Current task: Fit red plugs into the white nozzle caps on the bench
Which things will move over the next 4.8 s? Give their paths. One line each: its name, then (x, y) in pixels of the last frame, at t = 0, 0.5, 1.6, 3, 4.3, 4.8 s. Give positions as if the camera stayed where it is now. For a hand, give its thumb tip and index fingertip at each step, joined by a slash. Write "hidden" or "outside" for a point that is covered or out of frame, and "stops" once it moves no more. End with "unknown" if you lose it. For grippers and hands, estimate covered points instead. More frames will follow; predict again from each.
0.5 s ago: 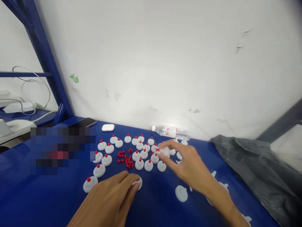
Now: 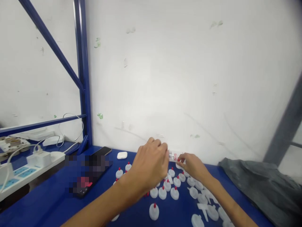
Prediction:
white nozzle cap: (181, 163) (186, 168) (190, 172) (181, 178) (180, 177) (179, 176)
left hand: (165, 151)/(166, 158) (144, 171)/(145, 177) (143, 171)/(145, 174) (147, 171)/(149, 175) stops
right hand: (177, 161)/(179, 163) (186, 166)/(187, 167) (188, 173)/(184, 170) (175, 185)/(175, 178) (175, 181)/(177, 180) (173, 177)/(172, 177)

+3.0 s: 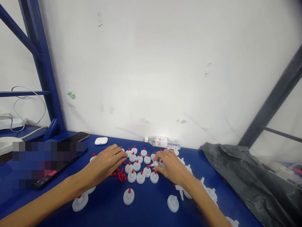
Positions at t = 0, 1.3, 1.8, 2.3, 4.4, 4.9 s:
white nozzle cap: hidden hidden hidden (170, 155) (134, 176) (161, 152)
left hand: (123, 157)/(126, 161) (121, 159)/(128, 160) (121, 159)/(128, 160) (122, 157)/(127, 159) (120, 170)/(130, 174) (118, 161)/(125, 164)
right hand: (154, 169)/(155, 163) (154, 166)/(157, 164) (152, 162)/(152, 162) (163, 152)/(162, 153) (131, 177)/(128, 170) (158, 151)/(156, 150)

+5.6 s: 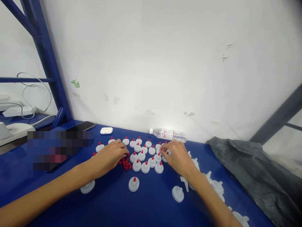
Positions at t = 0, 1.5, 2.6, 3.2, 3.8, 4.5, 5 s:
white nozzle cap: hidden (143, 155) (138, 161) (150, 150) (151, 152) hidden hidden
white nozzle cap: hidden (178, 148) (178, 148) (178, 148) (178, 148) (179, 147) (175, 142)
left hand: (122, 153)/(127, 157) (136, 152)/(140, 154) (129, 156)/(133, 165) (120, 151)/(123, 156) (118, 149)/(118, 156) (123, 148)/(123, 153) (128, 146)/(134, 146)
right hand: (162, 150)/(160, 151) (143, 161)/(141, 161) (143, 165)/(136, 170) (154, 152)/(146, 145) (152, 159)/(143, 156) (180, 145)/(181, 145) (175, 141)/(177, 142)

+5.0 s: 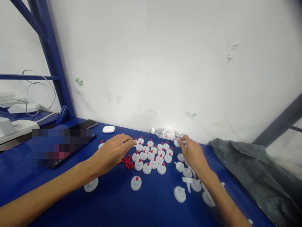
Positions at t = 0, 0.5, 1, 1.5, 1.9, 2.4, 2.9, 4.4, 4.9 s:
white nozzle cap: (178, 143) (148, 156) (148, 159) (146, 159) (158, 147) (175, 148) stops
white nozzle cap: hidden (183, 146) (183, 146) (183, 146) (183, 146) (183, 146) (183, 146) (145, 157) (144, 161)
left hand: (131, 145)/(137, 145) (138, 152)/(141, 153) (138, 156)/(143, 155) (135, 155)/(134, 167) (133, 148)/(135, 154) (128, 154)/(129, 159) (130, 148)/(132, 151) (133, 154)/(139, 162) (132, 154)/(137, 163)
right hand: (178, 141)/(179, 142) (144, 160)/(146, 153) (141, 162)/(143, 155) (142, 164)/(141, 157) (159, 146)/(154, 141) (176, 142)/(178, 144) (177, 149)/(180, 146) (147, 164)/(142, 166) (144, 164)/(138, 166)

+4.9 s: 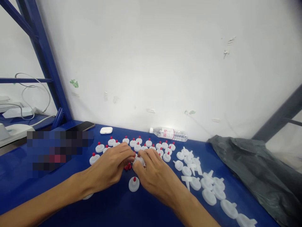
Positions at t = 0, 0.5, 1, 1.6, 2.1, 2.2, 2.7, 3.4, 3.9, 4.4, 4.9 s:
white nozzle cap: (139, 161) (168, 138) (166, 147) hidden hidden hidden hidden hidden hidden hidden hidden
white nozzle cap: (180, 155) hidden hidden hidden (180, 154) (179, 155) (165, 141) (144, 162) (142, 160) (138, 164) (136, 166)
small red plug: (134, 155) (166, 132) hidden hidden hidden hidden hidden hidden hidden hidden hidden
small red plug: hidden hidden hidden hidden hidden hidden hidden hidden (134, 156) (142, 151) (150, 146)
left hand: (128, 155)/(133, 163) (121, 149)/(125, 154) (116, 148)/(118, 155) (121, 151)/(117, 156) (120, 151)/(118, 157) (118, 149)/(120, 155) (127, 146)/(131, 148) (132, 160)/(141, 160) (131, 155)/(140, 154) (130, 162)/(132, 171) (130, 168)/(133, 175)
right hand: (140, 164)/(135, 167) (169, 139)/(164, 136) (163, 146)/(161, 148) (164, 145)/(160, 145) (175, 151)/(179, 150) (175, 153)/(178, 150) (164, 143)/(161, 134) (140, 164)/(140, 154) (139, 163)/(139, 153) (141, 169)/(139, 161) (141, 173)/(137, 167)

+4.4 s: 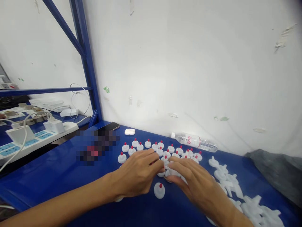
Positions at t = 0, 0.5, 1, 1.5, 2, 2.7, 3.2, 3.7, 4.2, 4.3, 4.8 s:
white nozzle cap: (172, 170) (168, 172) (194, 151) (201, 155) stops
white nozzle cap: (214, 163) (214, 163) (213, 161) (213, 160) (213, 159) (213, 155) (189, 150) (169, 162) (166, 161) (165, 162) (165, 157)
small red plug: (172, 156) (180, 152) (188, 148) (202, 150) stops
left hand: (159, 166)/(160, 175) (157, 172)/(160, 180) (156, 157)/(155, 164) (150, 152)/(147, 159) (141, 154)/(143, 159) (137, 154)/(138, 160) (152, 149)/(154, 150) (163, 161)/(165, 163) (156, 156)/(163, 162) (154, 156)/(162, 163) (154, 151)/(159, 154)
right hand: (172, 175)/(169, 167) (171, 179)/(165, 172) (190, 150)/(188, 146) (204, 149)/(204, 151) (209, 151)/(208, 155) (212, 153)/(211, 152) (188, 152)/(185, 145) (169, 166)/(168, 156) (167, 168)/(163, 154) (167, 169)/(162, 155) (170, 162)/(170, 146)

